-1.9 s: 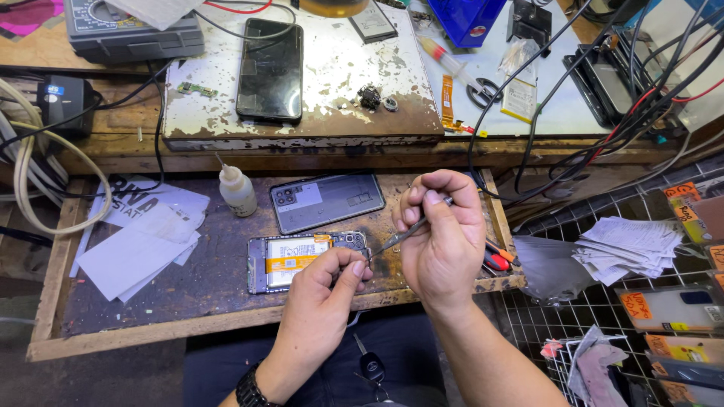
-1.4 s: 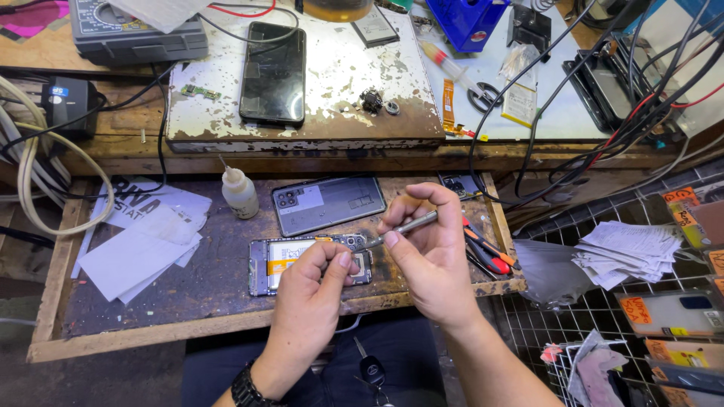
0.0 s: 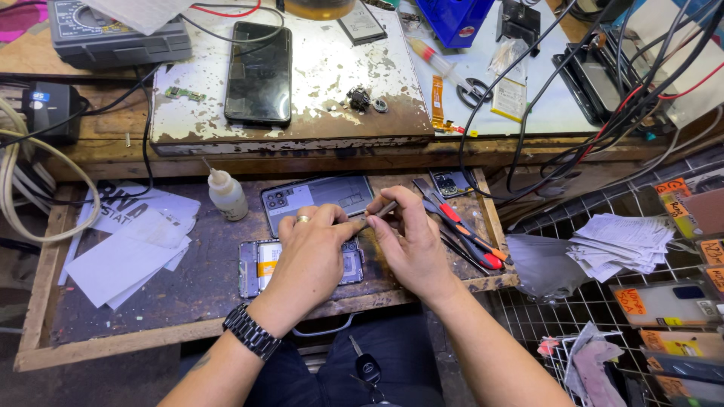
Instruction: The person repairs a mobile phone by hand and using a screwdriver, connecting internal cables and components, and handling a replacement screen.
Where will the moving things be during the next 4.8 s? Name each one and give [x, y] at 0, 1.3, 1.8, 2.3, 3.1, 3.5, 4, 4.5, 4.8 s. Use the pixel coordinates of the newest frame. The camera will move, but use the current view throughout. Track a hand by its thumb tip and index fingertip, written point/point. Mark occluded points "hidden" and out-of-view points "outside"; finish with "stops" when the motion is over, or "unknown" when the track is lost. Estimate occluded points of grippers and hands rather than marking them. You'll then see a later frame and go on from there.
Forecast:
silver precision screwdriver: [381, 211] [359, 232] hidden hidden hidden hidden hidden hidden hidden
left hand: [336, 244]/[361, 226] [371, 327]/[356, 270] [371, 329]/[355, 270] [369, 334]/[356, 273] [365, 338]/[348, 277] [364, 337]/[348, 278] [363, 335]/[349, 280] [331, 263]/[327, 246] [325, 264]/[326, 245]
right hand: [373, 222]/[385, 190] [359, 225]/[383, 217] [354, 223]/[379, 219] [356, 222]/[374, 213] [326, 215]/[318, 208] [328, 225]/[325, 221] [326, 222]/[329, 214] [332, 247]/[325, 246] [335, 243]/[332, 254]

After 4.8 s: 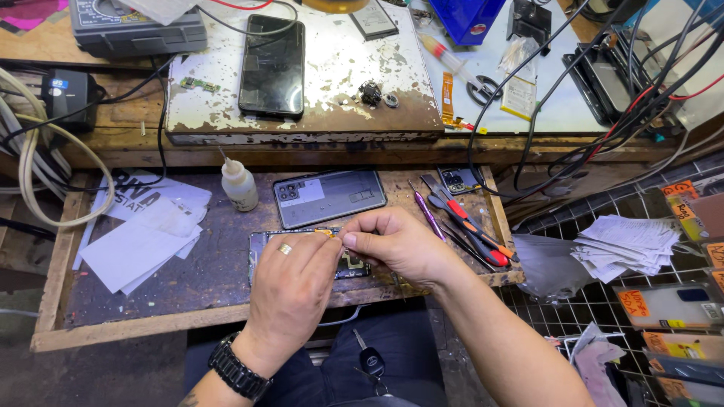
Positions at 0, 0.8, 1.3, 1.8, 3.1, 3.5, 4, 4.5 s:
silver precision screwdriver: hidden [428, 241] [411, 257] [410, 259] [385, 226] [383, 233] hidden hidden
left hand: [337, 257]/[339, 238] [326, 265]/[334, 268] [337, 266]/[346, 276] [339, 268]/[348, 276] [357, 264]/[362, 239] [378, 324]/[364, 274] [372, 329]/[364, 275] [371, 332]/[363, 277]
right hand: [346, 238]/[342, 249] [416, 256]/[454, 211] [395, 271]/[444, 229] [393, 271]/[441, 231] [379, 238]/[385, 209] [370, 232]/[390, 224] [373, 232]/[395, 228] [367, 233]/[393, 232]

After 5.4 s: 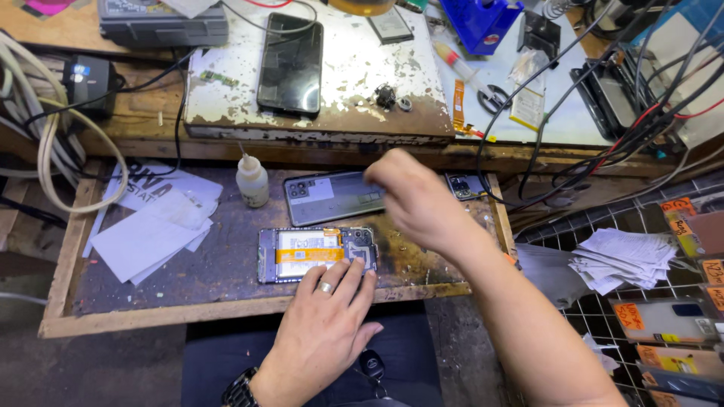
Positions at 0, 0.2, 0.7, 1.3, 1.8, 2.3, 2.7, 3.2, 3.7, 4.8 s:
silver precision screwdriver: hidden hidden hidden [394, 249] [433, 236] [419, 239] [418, 238] [388, 245] [378, 251] hidden
left hand: [376, 331]/[370, 274] [377, 333]/[365, 277] [333, 245]/[328, 221] [333, 233]/[333, 227] [345, 256]/[347, 254] [356, 268]/[356, 268] [356, 270]/[356, 269] [350, 273]/[354, 263] [333, 280]/[353, 261] [359, 326]/[354, 272]
right hand: [388, 193]/[371, 179] [349, 209]/[342, 201] [342, 209]/[341, 208] [388, 213]/[378, 201] [423, 245]/[441, 206] [407, 247]/[436, 206] [402, 249]/[428, 206] [375, 256]/[385, 227] [366, 258]/[372, 237] [355, 251]/[379, 248]

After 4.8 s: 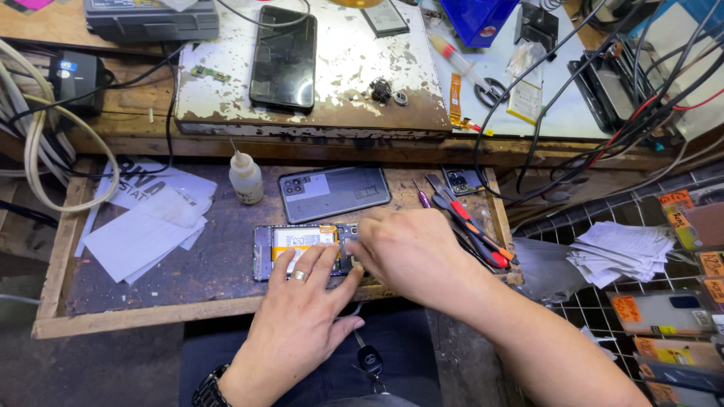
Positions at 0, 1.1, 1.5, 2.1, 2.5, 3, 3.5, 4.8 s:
silver precision screwdriver: hidden hidden hidden hidden hidden hidden [422, 249] [378, 256]
left hand: [360, 325]/[354, 270] [369, 327]/[365, 268] [365, 309]/[346, 261] [315, 241]/[309, 224] [334, 251]/[335, 230] [337, 251]/[337, 246] [349, 272]/[354, 270] [331, 286]/[347, 264]
right hand: [355, 249]/[379, 246] [375, 240]/[359, 225] [339, 210]/[339, 199] [335, 196]/[335, 199] [342, 231]/[342, 235] [420, 228]/[428, 211] [407, 257]/[445, 223] [364, 264]/[377, 239]

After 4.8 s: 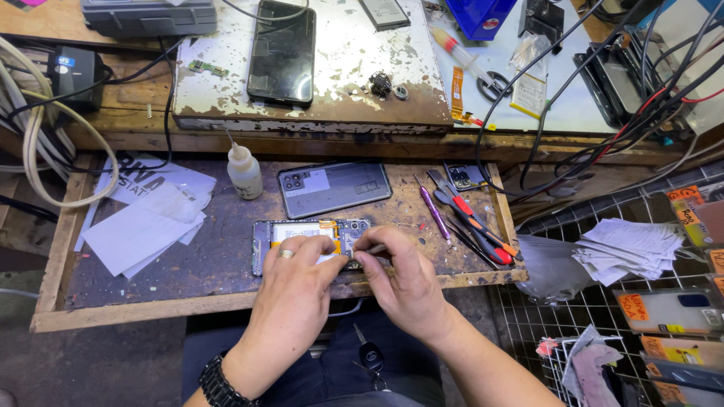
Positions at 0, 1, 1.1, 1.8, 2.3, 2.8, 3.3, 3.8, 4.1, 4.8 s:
silver precision screwdriver: [374, 250] hidden hidden hidden hidden hidden [361, 165] [346, 163] [389, 281] [417, 228]
left hand: [327, 280]/[344, 258] [332, 281]/[330, 246] [333, 282]/[333, 249] [334, 279]/[329, 249] [331, 281]/[328, 251] [332, 283]/[329, 251] [352, 301]/[346, 262] [352, 296]/[341, 260] [336, 248]/[330, 229] [343, 235]/[351, 245]
right hand: [361, 258]/[373, 233] [343, 262]/[354, 241] [341, 247]/[372, 242] [357, 262]/[370, 258] [350, 259]/[372, 254] [360, 263]/[361, 252] [352, 199]/[346, 186] [331, 191]/[334, 186] [346, 230]/[343, 232] [410, 238]/[424, 177]

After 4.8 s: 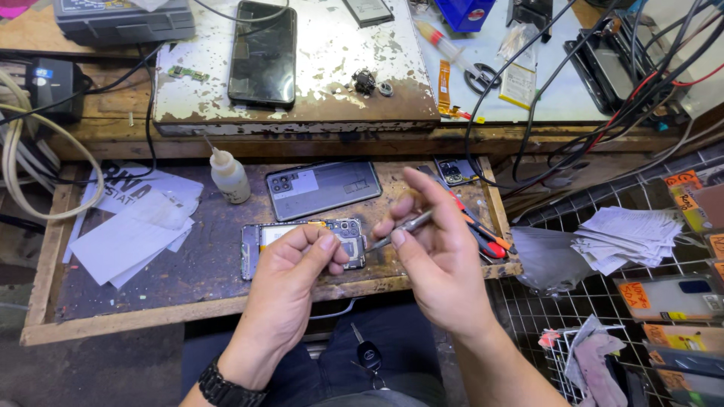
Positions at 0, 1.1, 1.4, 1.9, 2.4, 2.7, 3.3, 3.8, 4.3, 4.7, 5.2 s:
silver precision screwdriver: [403, 230] [402, 244] [397, 251] [381, 253] hidden hidden hidden hidden [412, 248] [407, 244] [407, 244]
left hand: [330, 239]/[339, 249] [356, 271]/[358, 264] [346, 281]/[366, 260] [345, 283]/[364, 259] [348, 276]/[358, 256] [354, 295]/[355, 270] [354, 295]/[351, 277] [355, 294]/[351, 278] [350, 294]/[349, 270] [313, 271]/[301, 243] [304, 282]/[305, 217]
right hand: [396, 239]/[409, 178] [382, 258]/[404, 222] [382, 258]/[398, 233] [377, 272]/[382, 239] [374, 252]/[386, 241] [373, 262]/[372, 244] [370, 255]/[392, 252] [376, 257]/[389, 252] [428, 249]/[424, 241] [404, 222]/[401, 208] [373, 192]/[373, 180]

